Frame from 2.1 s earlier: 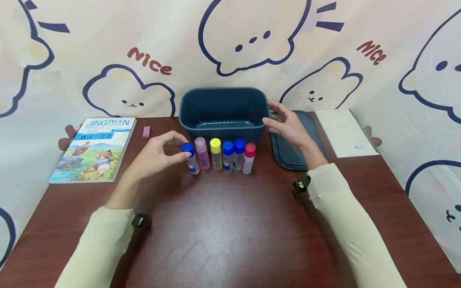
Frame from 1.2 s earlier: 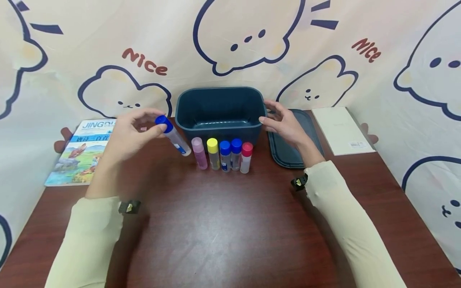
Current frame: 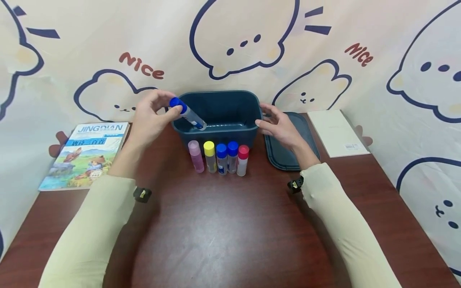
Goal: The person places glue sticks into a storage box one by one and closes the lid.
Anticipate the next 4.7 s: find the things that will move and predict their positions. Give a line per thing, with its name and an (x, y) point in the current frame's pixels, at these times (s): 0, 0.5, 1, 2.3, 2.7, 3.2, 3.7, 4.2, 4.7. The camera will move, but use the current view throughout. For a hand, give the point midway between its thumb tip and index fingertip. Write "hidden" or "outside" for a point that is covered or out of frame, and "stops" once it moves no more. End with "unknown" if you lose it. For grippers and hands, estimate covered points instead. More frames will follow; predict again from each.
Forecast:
blue-capped glue stick: (189, 114) (199, 114) (208, 114) (211, 115) stops
left hand: (174, 101) (191, 100) (204, 105) (199, 101) (191, 104) (181, 120) (187, 141) (193, 145) (188, 142)

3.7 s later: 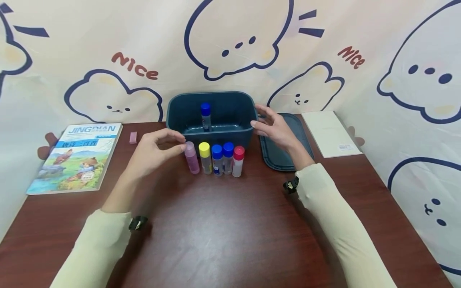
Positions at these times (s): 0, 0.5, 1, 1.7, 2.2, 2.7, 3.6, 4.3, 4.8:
pink glue stick: (192, 158) (192, 158) (191, 157) (175, 130) (169, 111) (186, 113) (198, 120) (202, 123) (203, 123)
left hand: (181, 142) (187, 146) (183, 143) (158, 110) (146, 95) (173, 99) (195, 112) (198, 117) (197, 112)

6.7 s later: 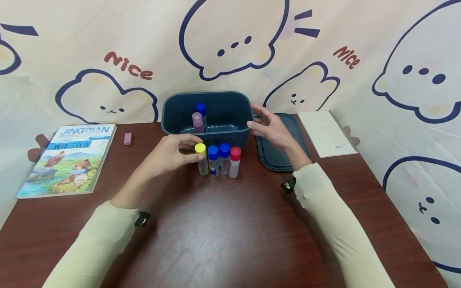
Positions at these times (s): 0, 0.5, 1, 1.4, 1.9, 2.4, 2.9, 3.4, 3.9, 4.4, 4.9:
yellow-capped glue stick: (202, 159) (200, 159) (193, 151) (187, 137) (190, 121) (206, 114) (217, 114) (225, 114) stops
left hand: (198, 150) (196, 150) (188, 140) (178, 123) (173, 104) (194, 101) (210, 103) (222, 105) (226, 106) (227, 108) (227, 104)

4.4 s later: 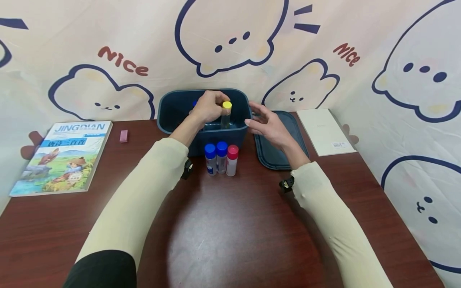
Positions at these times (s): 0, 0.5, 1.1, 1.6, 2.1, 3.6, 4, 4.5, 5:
blue-capped glue stick: (211, 159) (211, 159) (211, 159) (211, 159) (211, 159) (209, 161) (205, 157) (197, 138) (196, 121)
left hand: (225, 105) (224, 102) (224, 99) (218, 108) (214, 127) (208, 151) (200, 143) (187, 121) (177, 100)

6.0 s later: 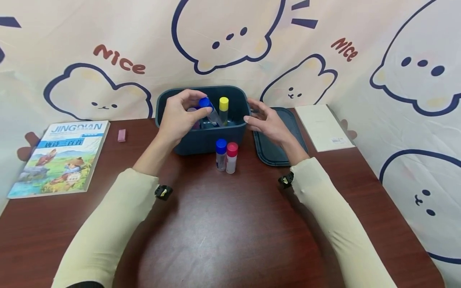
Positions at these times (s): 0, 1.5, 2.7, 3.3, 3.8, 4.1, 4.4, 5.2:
blue-capped glue stick: (211, 113) (219, 118) stops
left hand: (204, 101) (218, 113) (193, 101) (167, 94) (154, 100) (155, 104) (155, 106) (156, 108)
right hand: (242, 109) (241, 108) (251, 108) (251, 110) (241, 121) (235, 131) (231, 138) (227, 147)

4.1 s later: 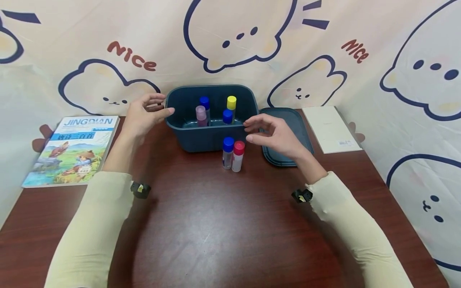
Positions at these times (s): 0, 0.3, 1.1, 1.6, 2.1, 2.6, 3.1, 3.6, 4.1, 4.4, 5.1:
red-capped glue stick: (238, 156) (238, 156) (238, 156) (245, 148) (254, 130) (257, 111) (254, 103) (244, 106) (238, 111) (238, 112) (236, 116)
right hand: (243, 129) (239, 137) (234, 146) (243, 135) (259, 115) (268, 95) (260, 92) (241, 93) (232, 102) (233, 105) (230, 112)

